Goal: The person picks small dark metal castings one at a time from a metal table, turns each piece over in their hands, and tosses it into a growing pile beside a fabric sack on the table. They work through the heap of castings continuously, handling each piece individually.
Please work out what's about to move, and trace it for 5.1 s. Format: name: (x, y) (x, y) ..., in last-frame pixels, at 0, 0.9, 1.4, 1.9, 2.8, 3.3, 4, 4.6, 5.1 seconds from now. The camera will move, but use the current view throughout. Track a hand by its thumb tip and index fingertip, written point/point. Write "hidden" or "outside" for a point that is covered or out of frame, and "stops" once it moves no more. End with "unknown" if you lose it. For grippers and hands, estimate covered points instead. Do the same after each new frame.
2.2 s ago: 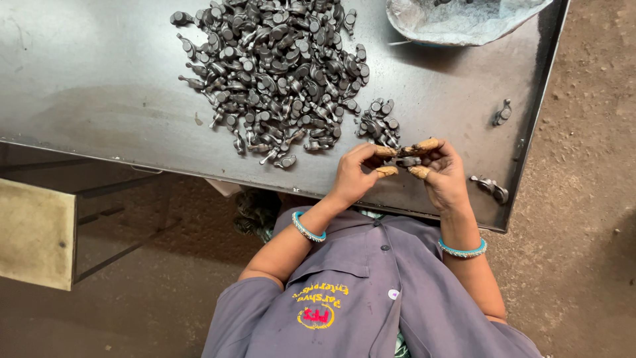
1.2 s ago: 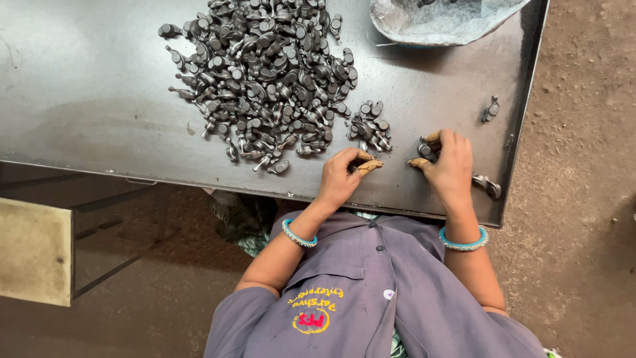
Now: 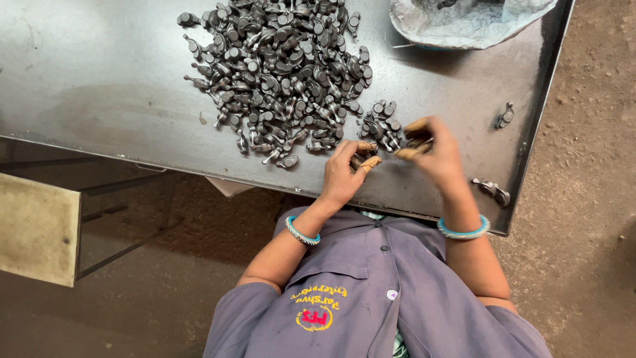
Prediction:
small dark metal casting: (359, 159) (404, 161) hidden hidden hidden hidden hidden hidden hidden
small dark metal casting: hidden hidden hidden hidden (393, 142) (417, 153) (411, 174) hidden hidden
left hand: (373, 160)/(368, 147) (390, 160)/(391, 154) (364, 147)/(365, 144) (364, 146)/(360, 135) (375, 157)/(366, 137) (377, 166)/(372, 145) (388, 171)/(388, 162) (367, 158)/(367, 130) (367, 152)/(366, 120)
right hand: (396, 152)/(410, 131) (416, 158)/(408, 150) (404, 129)/(417, 108) (391, 141)/(401, 132) (405, 150)/(386, 127) (412, 161)/(419, 145) (412, 170)/(421, 163) (388, 178)/(413, 156) (445, 112)/(472, 87)

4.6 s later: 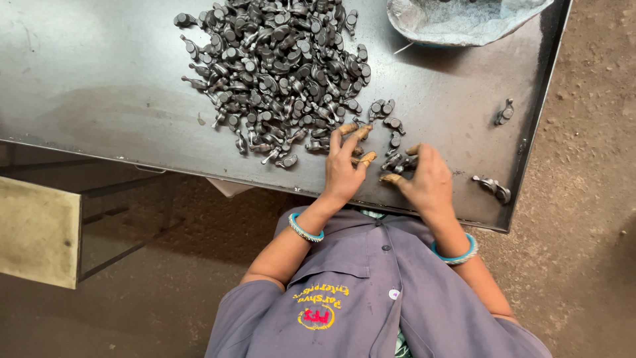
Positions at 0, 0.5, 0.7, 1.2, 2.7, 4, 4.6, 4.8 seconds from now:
small dark metal casting: hidden (392, 159) (394, 153) (424, 154) (411, 161) hidden hidden hidden
small dark metal casting: (361, 125) (365, 135) (366, 139) (377, 149) (381, 150) (398, 160) hidden hidden
left hand: (367, 157)/(366, 129) (366, 151)/(365, 119) (361, 153)/(366, 125) (377, 160)/(382, 143) (382, 159)/(390, 130) (391, 147)/(391, 145) (372, 133)/(389, 98) (370, 134)/(389, 103)
right hand: (388, 176)/(413, 154) (444, 110)/(471, 84) (411, 145)/(391, 130) (430, 154)/(441, 138) (422, 165)/(422, 154) (406, 155)/(405, 150) (393, 130)/(400, 113) (398, 137)/(407, 120)

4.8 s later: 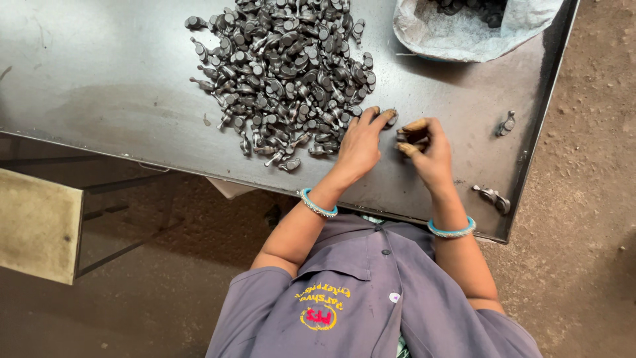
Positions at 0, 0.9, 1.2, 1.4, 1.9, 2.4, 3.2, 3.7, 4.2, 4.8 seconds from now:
small dark metal casting: (407, 137) (409, 170) hidden hidden hidden hidden hidden hidden hidden hidden
small dark metal casting: (391, 119) (399, 144) (399, 144) (396, 155) (432, 166) (412, 173) hidden hidden hidden hidden
small dark metal casting: (379, 116) (379, 116) (379, 116) (386, 145) (388, 144) (388, 147) (407, 164) hidden hidden hidden
bunch of dark metal castings: hidden hidden hidden hidden hidden hidden hidden hidden (289, 141) (322, 140)
left hand: (372, 141)/(392, 111) (385, 173)/(380, 153) (380, 166)/(371, 145) (378, 168)/(376, 145) (379, 155)/(378, 137) (385, 151)/(377, 141) (398, 156)/(398, 150) (391, 162)/(380, 147) (290, 172)/(247, 119) (324, 167)/(294, 119)
right hand: (400, 144)/(409, 128) (416, 163)/(418, 158) (397, 151)/(409, 126) (395, 167)/(404, 149) (446, 161)/(428, 152) (428, 162)/(423, 151) (419, 157)/(414, 156) (452, 118)/(461, 115) (322, 173)/(302, 130) (343, 176)/(308, 131)

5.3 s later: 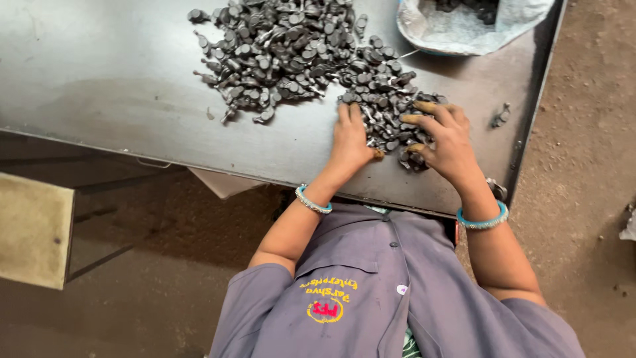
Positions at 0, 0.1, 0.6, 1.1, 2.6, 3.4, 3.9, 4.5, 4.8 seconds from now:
bunch of dark metal castings: (392, 119) (397, 119) (398, 106) stops
small dark metal casting: hidden hidden (410, 168) (407, 174) (396, 160) hidden hidden hidden hidden
small dark metal casting: hidden hidden hidden hidden hidden (383, 152) (377, 170) (395, 173) (442, 119)
left hand: (380, 152)/(355, 103) (378, 152)/(352, 103) (359, 163)/(339, 123) (370, 158)/(356, 134) (381, 157)/(386, 155) (367, 148)/(363, 140) (365, 149)/(363, 140) (371, 151)/(370, 143) (386, 160)/(384, 148)
right hand: (414, 150)/(407, 120) (424, 154)/(425, 132) (396, 182)/(398, 164) (397, 178)/(409, 167) (406, 167)/(403, 153) (393, 160)/(393, 149) (377, 176)/(383, 164) (404, 169)/(398, 161) (440, 126)/(456, 108)

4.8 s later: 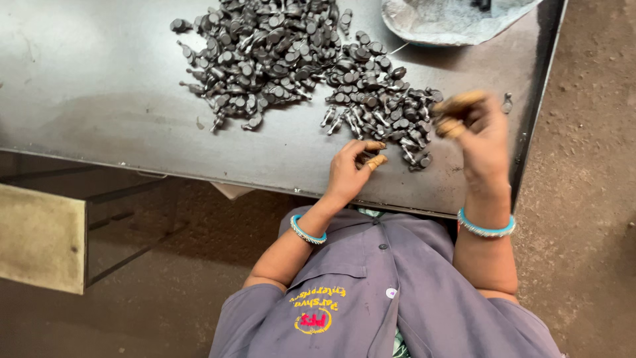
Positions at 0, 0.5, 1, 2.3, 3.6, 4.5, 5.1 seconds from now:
small dark metal casting: hidden (417, 162) (421, 163) (399, 179) (404, 148) hidden hidden
small dark metal casting: hidden hidden hidden hidden hidden (389, 155) (390, 175)
left hand: (383, 159)/(381, 145) (405, 150)/(403, 143) (370, 142)/(369, 139) (379, 136)/(376, 118) (373, 140)/(374, 137) (365, 153)/(364, 144) (374, 164)/(368, 145)
right hand: (437, 122)/(453, 102) (416, 172)/(425, 141) (407, 172)/(414, 151) (399, 185)/(404, 172) (405, 157)/(405, 137) (429, 140)/(443, 121) (404, 177)/(405, 163)

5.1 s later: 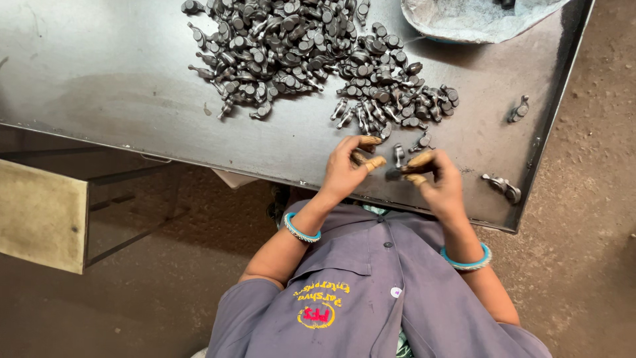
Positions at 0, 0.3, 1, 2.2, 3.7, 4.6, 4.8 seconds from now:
small dark metal casting: (396, 173) (390, 171) (406, 157) (399, 159) (529, 137) stops
small dark metal casting: hidden hidden hidden (359, 158) (418, 160) hidden hidden
left hand: (380, 160)/(376, 141) (378, 153)/(375, 137) (394, 170)/(394, 156) (376, 158)/(373, 149) (367, 154)/(366, 140) (361, 148)/(361, 127) (353, 147)/(359, 118)
right hand: (410, 176)/(412, 161) (406, 187)/(391, 174) (421, 161)/(420, 147) (402, 166)/(404, 146) (420, 163)/(431, 151) (413, 129)/(423, 110) (393, 149)/(381, 135)

